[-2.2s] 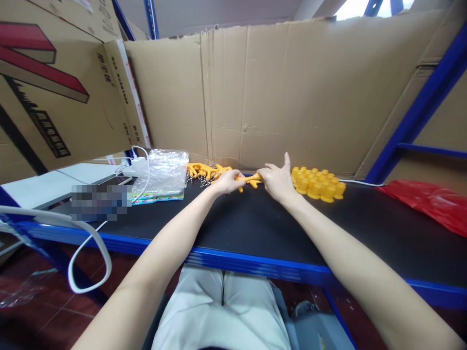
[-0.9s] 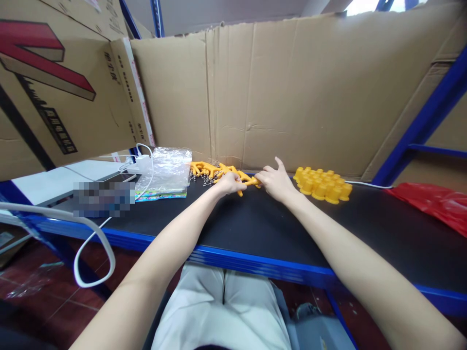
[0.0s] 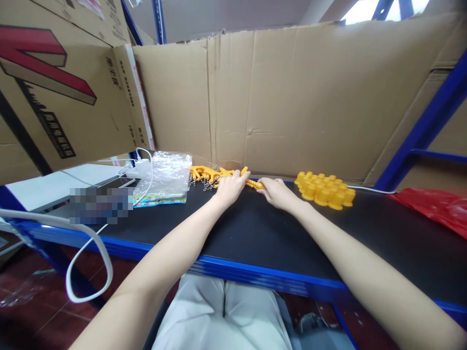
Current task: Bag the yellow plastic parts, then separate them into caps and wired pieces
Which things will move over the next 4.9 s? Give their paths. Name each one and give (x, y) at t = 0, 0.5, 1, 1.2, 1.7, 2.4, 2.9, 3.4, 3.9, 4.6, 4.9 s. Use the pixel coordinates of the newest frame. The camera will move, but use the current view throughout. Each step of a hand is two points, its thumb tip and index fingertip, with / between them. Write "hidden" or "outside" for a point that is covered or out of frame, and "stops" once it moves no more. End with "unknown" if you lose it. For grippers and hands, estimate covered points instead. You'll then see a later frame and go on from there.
yellow conical plastic cap: (262, 186) (269, 186) (262, 183) (270, 185) (275, 184) (275, 184) (276, 183) (277, 183) (273, 186) (266, 185) (263, 185)
left hand: (245, 181)/(249, 172) (246, 180)/(251, 169) (246, 186)/(245, 182) (242, 186)/(239, 187) (232, 176)/(233, 172) (222, 180)/(228, 175) (228, 186)/(230, 175) (233, 182)/(231, 174) (237, 181)/(234, 176) (255, 184)/(254, 176) (249, 184)/(248, 178)
right hand: (259, 189)/(258, 187) (258, 191)/(257, 189) (263, 184)/(260, 184) (276, 178)/(270, 177) unknown

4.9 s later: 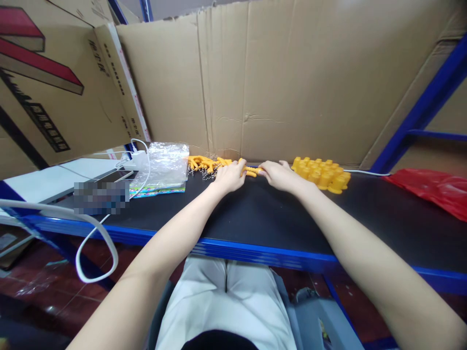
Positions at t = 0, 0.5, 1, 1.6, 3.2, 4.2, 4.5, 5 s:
yellow T-shaped piece with wire: hidden hidden hidden hidden hidden (228, 162) (250, 172) (246, 179)
left hand: (246, 171)/(245, 165) (245, 175)/(243, 171) (250, 172)/(246, 174) (247, 177)/(243, 171) (222, 175)/(232, 166) (229, 155)/(230, 154) (252, 173)/(253, 174) (247, 183)/(247, 182)
right hand: (260, 171)/(258, 171) (260, 175)/(258, 171) (265, 161)/(259, 160) (262, 171)/(258, 171) unknown

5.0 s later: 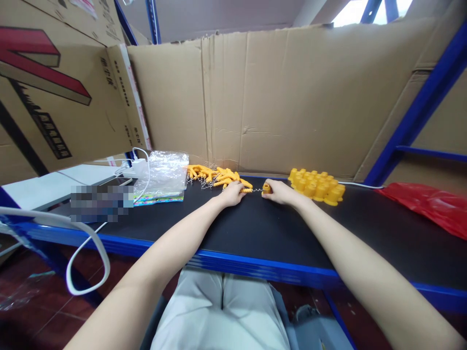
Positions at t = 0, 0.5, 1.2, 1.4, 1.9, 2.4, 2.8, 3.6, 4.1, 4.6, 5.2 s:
yellow T-shaped piece with wire: (244, 190) (238, 187) (242, 187) (241, 184) (240, 184) stops
yellow conical plastic cap: (266, 189) (263, 192) (259, 191) (260, 188) (260, 187) (258, 187) stops
left hand: (245, 193)/(245, 192) (237, 190)/(236, 189) (244, 190)/(241, 187) (244, 188)/(239, 182) (240, 190)/(238, 184) (235, 189)/(236, 184) (235, 189)/(236, 184) (237, 188)/(236, 181) stops
right hand: (264, 196)/(266, 191) (265, 196)/(261, 191) (259, 197)/(255, 190) (259, 195)/(253, 187) (259, 193)/(252, 187) (261, 191)/(257, 184) (261, 179)/(260, 186) (260, 182)/(258, 185) (263, 176)/(263, 192) (259, 186)/(259, 189) (259, 186)/(259, 190)

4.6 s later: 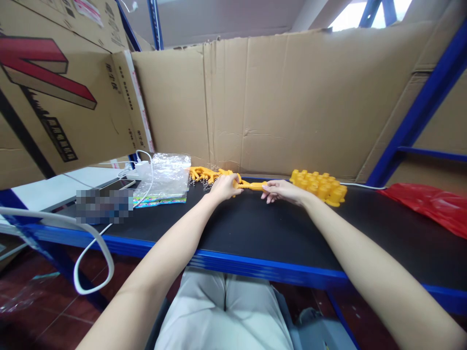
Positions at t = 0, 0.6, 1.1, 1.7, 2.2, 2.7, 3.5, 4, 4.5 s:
yellow conical plastic cap: (258, 186) (258, 186) (259, 182) (281, 181) (288, 178) stops
left hand: (242, 191)/(238, 183) (242, 191)/(238, 184) (243, 189)/(239, 178) (238, 187)/(240, 181) (239, 188)/(240, 185) (241, 195)/(244, 194) (243, 190)/(246, 190) (239, 176)/(239, 176) (245, 196)/(245, 193)
right hand: (261, 188)/(261, 190) (261, 187)/(261, 191) (263, 184)/(263, 184) (282, 188)/(280, 182) (287, 186)/(284, 186) (291, 185)/(284, 186) (309, 179)/(310, 177) unknown

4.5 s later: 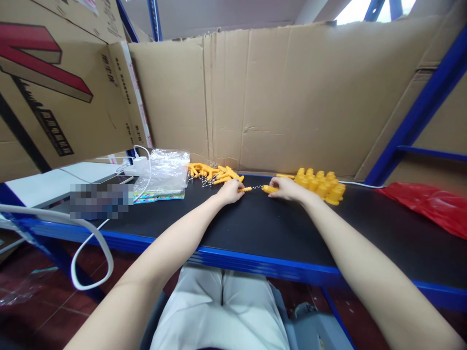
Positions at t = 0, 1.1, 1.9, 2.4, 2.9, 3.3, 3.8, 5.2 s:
yellow T-shaped piece with wire: (243, 189) (241, 183) stops
yellow conical plastic cap: (269, 189) (263, 186) (260, 186) (258, 183) (257, 183) (258, 184) (257, 182) (263, 184)
left hand: (244, 193)/(244, 191) (241, 188)/(244, 181) (239, 187)/(239, 183) (239, 186)/(238, 182) (238, 187)/(237, 182) (239, 187)/(237, 181) (239, 186)/(237, 180) (241, 186)/(241, 180)
right hand: (270, 196)/(272, 190) (261, 192)/(258, 186) (264, 175)/(261, 184) (262, 178)/(262, 188) (260, 187)/(262, 184) (261, 184)/(263, 188) (257, 188)/(258, 180) (256, 186)/(257, 189)

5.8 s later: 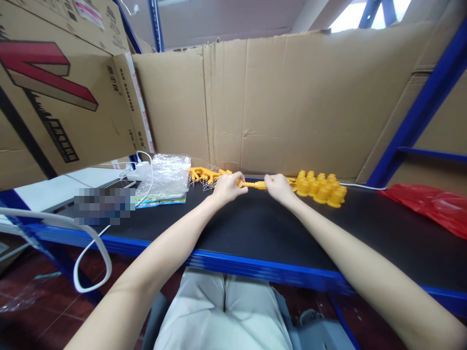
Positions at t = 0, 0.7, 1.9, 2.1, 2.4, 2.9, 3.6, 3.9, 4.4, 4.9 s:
yellow T-shaped piece with wire: (242, 183) (242, 183) (239, 174) (239, 183) stops
yellow conical plastic cap: (260, 185) (261, 185) (256, 177) (276, 172) (282, 177) stops
left hand: (245, 188)/(243, 182) (246, 188)/(244, 183) (238, 187)/(238, 168) (239, 188)/(241, 173) (239, 189)/(241, 179) (229, 180)/(226, 169) (152, 171)/(133, 167) (159, 169)/(142, 162) (224, 180)/(229, 175) (229, 183)/(234, 181)
right hand: (264, 175)/(267, 189) (258, 175)/(263, 188) (261, 178)/(260, 176) (278, 181)/(278, 173) (285, 186)/(283, 182) (281, 187)/(280, 181) (277, 188)/(276, 179) (279, 187)/(277, 179) (280, 186)/(278, 182) (318, 173)/(314, 172)

